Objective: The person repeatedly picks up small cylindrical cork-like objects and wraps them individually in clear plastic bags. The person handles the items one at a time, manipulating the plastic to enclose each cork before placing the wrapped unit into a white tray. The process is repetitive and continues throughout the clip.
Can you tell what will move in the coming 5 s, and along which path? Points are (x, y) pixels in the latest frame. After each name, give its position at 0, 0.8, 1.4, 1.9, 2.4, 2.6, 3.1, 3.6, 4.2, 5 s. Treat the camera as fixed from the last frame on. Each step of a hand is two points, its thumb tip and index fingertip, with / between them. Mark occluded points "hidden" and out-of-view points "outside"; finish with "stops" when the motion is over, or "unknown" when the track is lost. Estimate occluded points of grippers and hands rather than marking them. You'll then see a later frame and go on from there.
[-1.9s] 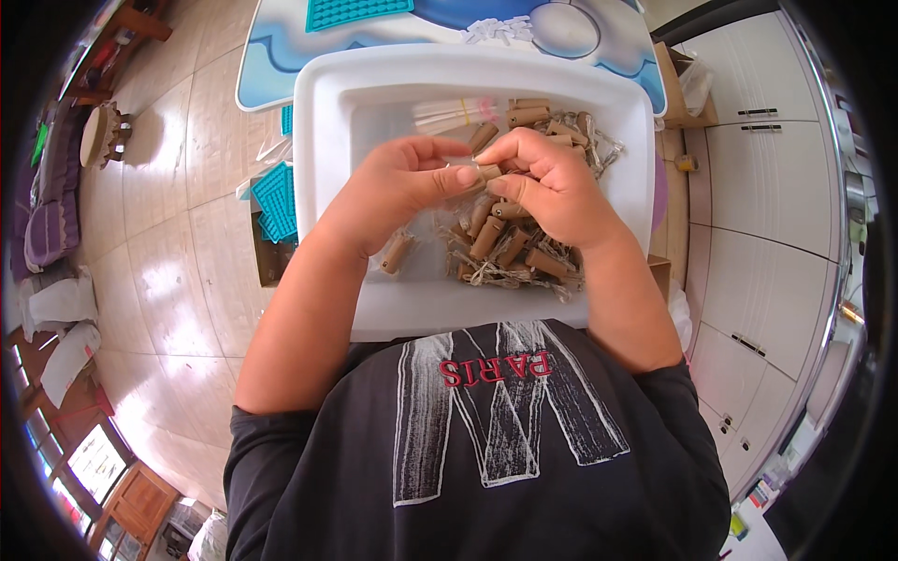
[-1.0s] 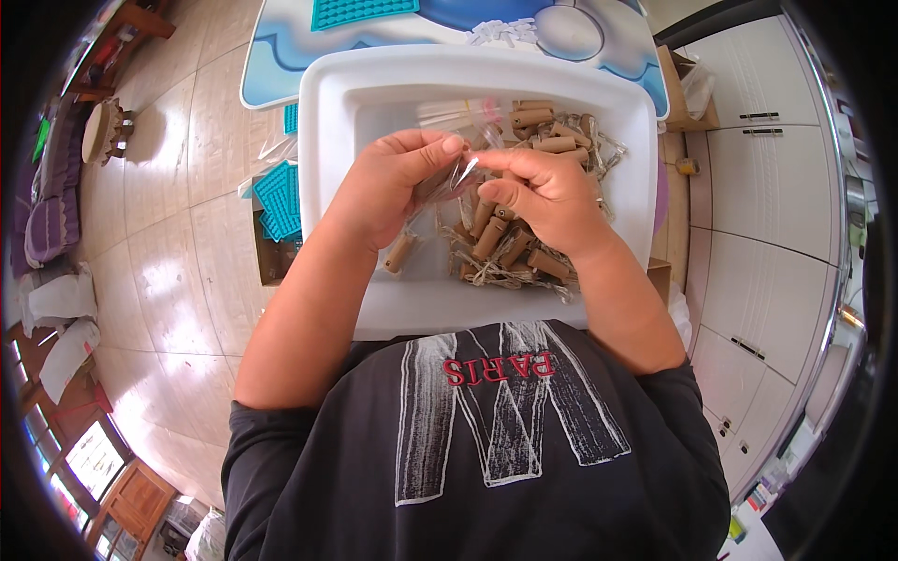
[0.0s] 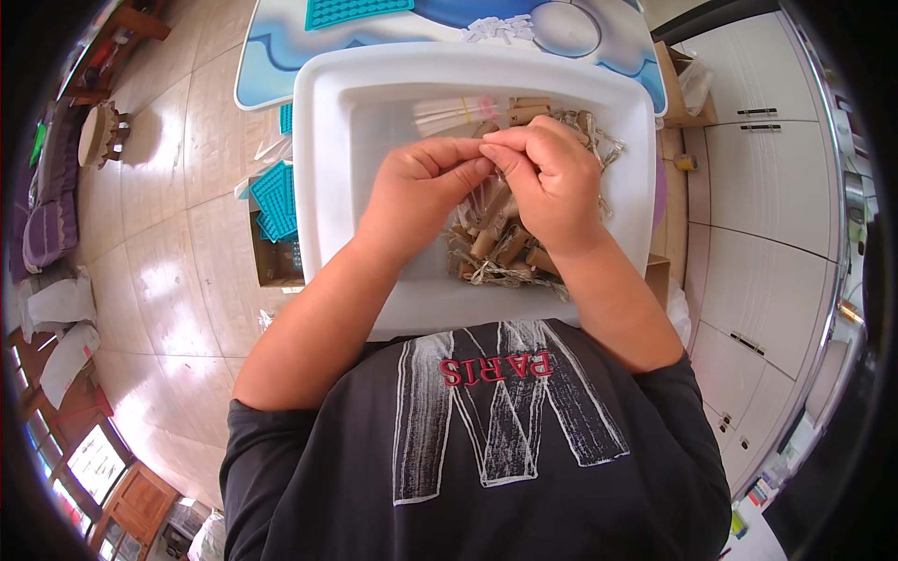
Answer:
brown cork-shaped cylinder: (488, 201) (473, 175) (467, 180) hidden hidden hidden hidden hidden hidden hidden
small clear plastic bag: (484, 192) (474, 165) (473, 171) hidden hidden hidden hidden hidden hidden hidden
brown cork-shaped cylinder: (481, 139) (481, 139) (481, 139) (481, 139) (481, 139) (482, 145) (483, 160) (484, 175) (464, 173) (483, 159)
small bundle of silver wire: hidden hidden hidden hidden hidden (493, 160) (504, 133) (509, 120) (498, 118) (520, 139)
left hand: (484, 163)/(495, 151) (450, 135)/(457, 135) (448, 140)/(452, 142) (411, 149)/(417, 134) (455, 184)/(462, 180) (478, 166)/(478, 163) (478, 115)/(493, 127) (494, 139)/(497, 145) (473, 108)/(482, 121) (486, 131)/(481, 137)
right hand: (491, 148)/(498, 139) (505, 133)/(497, 136) (519, 129)/(506, 142) (603, 95)/(574, 99) (548, 118)/(531, 120) (503, 156)/(498, 144) (523, 126)/(513, 146) (552, 113)/(529, 137) (532, 122)/(523, 135) (507, 135)/(501, 132)

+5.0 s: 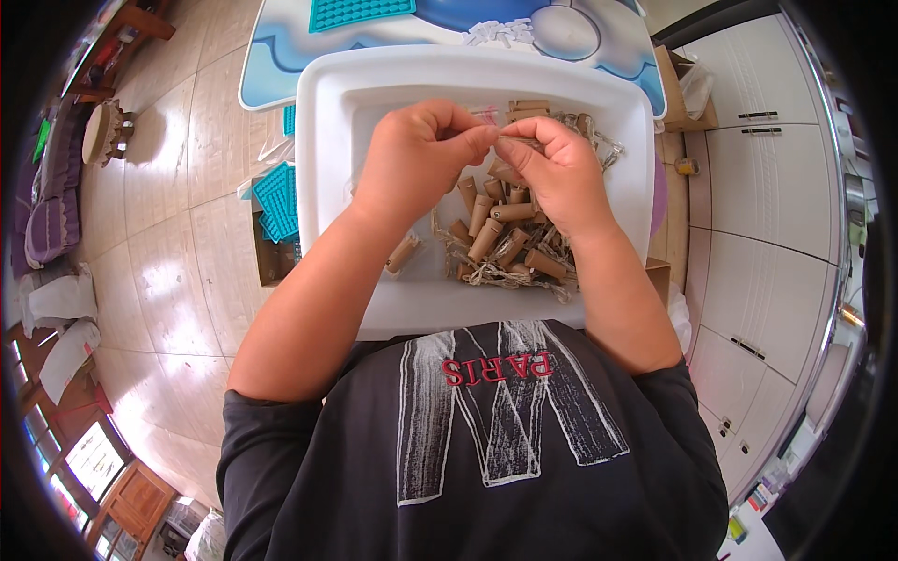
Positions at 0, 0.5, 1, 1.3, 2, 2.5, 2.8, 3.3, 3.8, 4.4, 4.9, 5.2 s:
brown cork-shaped cylinder: (479, 160) (491, 152) (473, 149) (475, 148) (479, 145) (499, 137) (506, 132) (493, 128) (501, 129) (503, 147) (526, 100) (523, 104)
small bundle of silver wire: (516, 140) (522, 119) (522, 113) (517, 123) (506, 147) (490, 156) (507, 154) (490, 148) (501, 143) (499, 168) (525, 117) (520, 121)
left hand: (483, 133)/(478, 139) (507, 167)/(515, 146) (491, 153)/(501, 135) (486, 160)/(493, 134) (459, 122)/(460, 95) (479, 119)/(470, 100) (486, 144)/(475, 119) (464, 116)/(470, 130) (470, 130)/(481, 115) (481, 154)/(484, 126) (412, 128)/(398, 118) (406, 129)/(403, 129)
right hand: (503, 136)/(498, 134) (553, 111)/(535, 116) (544, 110)/(539, 108) (516, 139)/(511, 128) (490, 161)/(478, 135) (499, 144)/(487, 125) (528, 131)/(516, 113) (516, 125)/(506, 117) (524, 128)/(507, 117) (517, 152)/(510, 132) (554, 104)/(538, 92) (549, 108)/(534, 97)

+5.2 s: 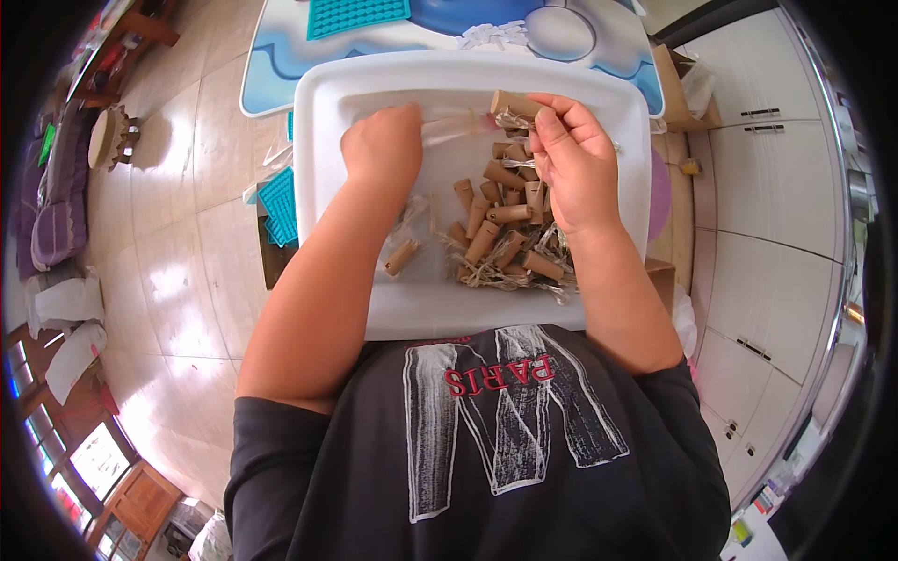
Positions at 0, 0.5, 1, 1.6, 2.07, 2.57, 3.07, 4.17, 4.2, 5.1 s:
brown cork-shaped cylinder: (518, 107) (520, 110) (490, 143) (474, 168) (478, 160) (474, 162) (468, 159) (482, 182) (480, 184) (460, 178)
small bundle of silver wire: (515, 123) (512, 129) (490, 161) (477, 186) (488, 173) (482, 180) hidden hidden hidden (478, 186)
small clear plastic bag: (446, 132) (456, 148) (458, 158) (466, 183) (472, 173) (471, 179) (464, 163) (476, 185) (475, 186) (466, 188)
left hand: (406, 133)/(403, 134) (429, 150)/(422, 158) (448, 168)/(442, 158) (473, 184)/(473, 175) (477, 173)/(473, 160) (465, 166)/(476, 166) (474, 170)/(473, 157) (470, 202)/(469, 179) (469, 201)/(468, 179) (464, 174)/(471, 168)
right hand: (543, 110)/(529, 99) (530, 129)/(534, 101) (509, 155)/(503, 128) (490, 179)/(483, 153) (489, 168)/(494, 141) (508, 160)/(512, 150) (493, 165)/(493, 148) (486, 196)/(491, 179) (484, 195)/(489, 178) (497, 160)/(502, 161)

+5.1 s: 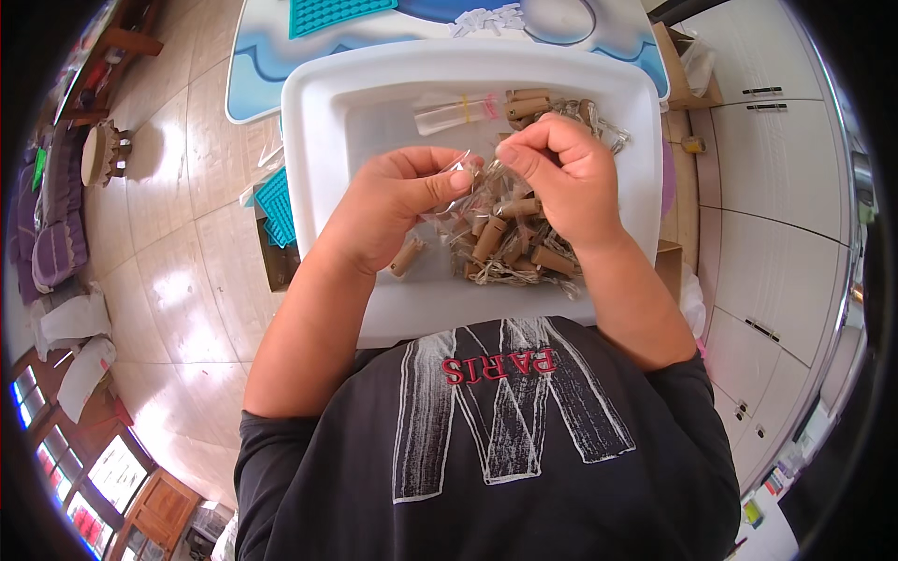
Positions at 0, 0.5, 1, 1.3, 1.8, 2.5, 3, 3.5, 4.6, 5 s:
brown cork-shaped cylinder: (460, 174) (441, 181) (460, 192) (470, 200) (447, 181) (464, 187) (461, 183) hidden (393, 136) (393, 136)
small bundle of silver wire: (480, 182) (459, 183) hidden hidden hidden hidden hidden hidden hidden hidden
small clear plastic bag: (467, 185) (449, 179) (468, 179) (474, 197) (461, 167) (467, 178) (465, 177) hidden (389, 135) (389, 135)
brown cork-shaped cylinder: hidden hidden hidden hidden (465, 233) (465, 233) (465, 233) (465, 233) (465, 193) (465, 177)
left hand: (465, 171)/(472, 163) (435, 141)/(451, 135) (459, 153)/(466, 144) (473, 163)/(485, 149) (439, 142)/(444, 138) (426, 147)/(439, 151) (430, 152)/(445, 152) (422, 159)/(432, 127) (506, 240)/(484, 206) (468, 145)/(478, 154)
right hand: (499, 155)/(504, 155) (479, 164)/(469, 148) (491, 149)/(493, 131) (484, 150)/(489, 137) (580, 89)/(565, 92) (499, 141)/(488, 141) (490, 142)/(487, 148) (566, 89)/(544, 100) (580, 91)/(572, 113) (576, 107)/(564, 113)

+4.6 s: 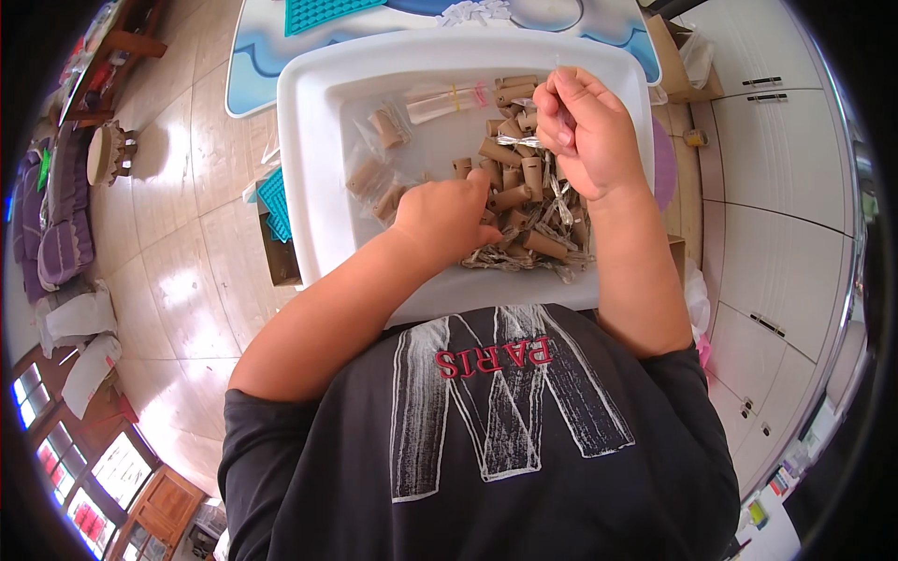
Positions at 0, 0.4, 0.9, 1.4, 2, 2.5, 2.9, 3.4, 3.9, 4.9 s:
brown cork-shaped cylinder: (452, 175) (451, 159) (435, 125) (422, 112) (457, 128) (472, 127) (468, 92) (521, 72) (533, 60) (528, 66)
small bundle of silver wire: hidden (527, 171) (512, 103) (501, 106) (484, 143) (469, 152) (489, 106) (545, 78) (541, 72) (509, 86)
left hand: (498, 225)/(476, 193) (453, 128)/(465, 138) (441, 117)/(431, 109) (437, 117)/(422, 98) (449, 124)/(449, 119) (439, 120)/(461, 109) (412, 88)/(435, 77) (424, 68)/(421, 64) (405, 103)/(388, 102) (399, 112)/(394, 120)
right hand: (563, 73)/(556, 95) (559, 89)/(547, 94) (549, 74)/(539, 132) (527, 96)/(527, 127) (484, 142)/(487, 130) (490, 136)/(493, 120) (512, 102)/(492, 109) (544, 86)/(510, 97) (555, 75)/(545, 87) (541, 85)/(546, 68)

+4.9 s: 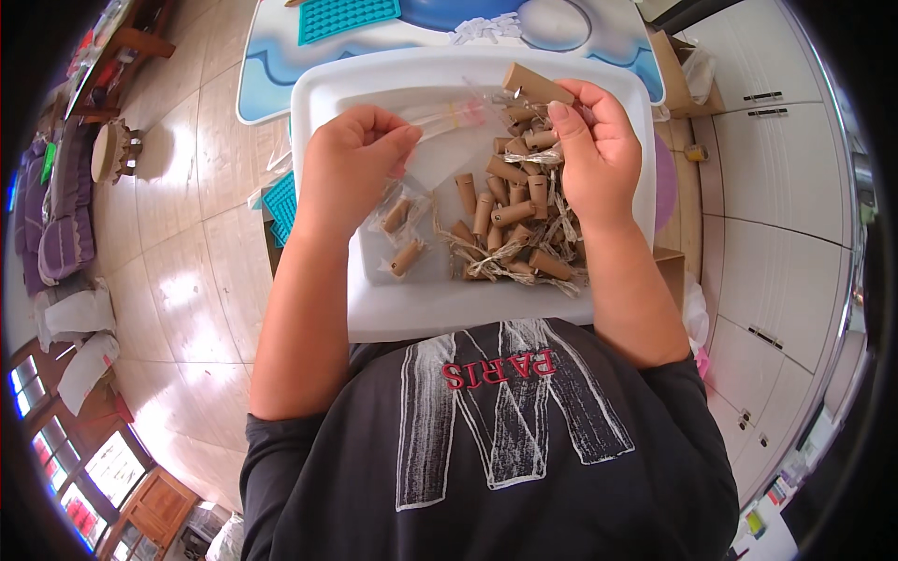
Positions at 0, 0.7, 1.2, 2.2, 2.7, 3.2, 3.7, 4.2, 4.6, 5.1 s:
brown cork-shaped cylinder: (539, 87) (524, 98) (501, 112) (445, 158) (459, 162) (449, 164) (452, 166) (457, 160) (449, 152) (451, 150)
small bundle of silver wire: (519, 105) (506, 117) (493, 132) (470, 167) (476, 176) (467, 177) (467, 180) (464, 183) (458, 171) (477, 156)
small clear plastic bag: (449, 119) (445, 134) (449, 132) (459, 170) (462, 178) (461, 178) (463, 180) (458, 186) (452, 174) (469, 163)
left hand: (411, 127)/(406, 136) (412, 123)/(413, 128) (425, 125)/(423, 124) (448, 146)/(461, 151) (463, 164)/(469, 166) (458, 153)/(467, 157) (462, 157)/(469, 160) (464, 159)/(471, 161) (454, 146)/(464, 145) (468, 155)/(460, 139)
right hand: (551, 105)/(555, 88) (537, 116)/(547, 96) (515, 130)/(522, 108) (496, 165)/(492, 144) (504, 161)/(505, 156) (501, 167)/(503, 149) (503, 168)/(507, 161) (492, 179)/(491, 173) (493, 175)/(483, 163) (493, 151)/(508, 166)

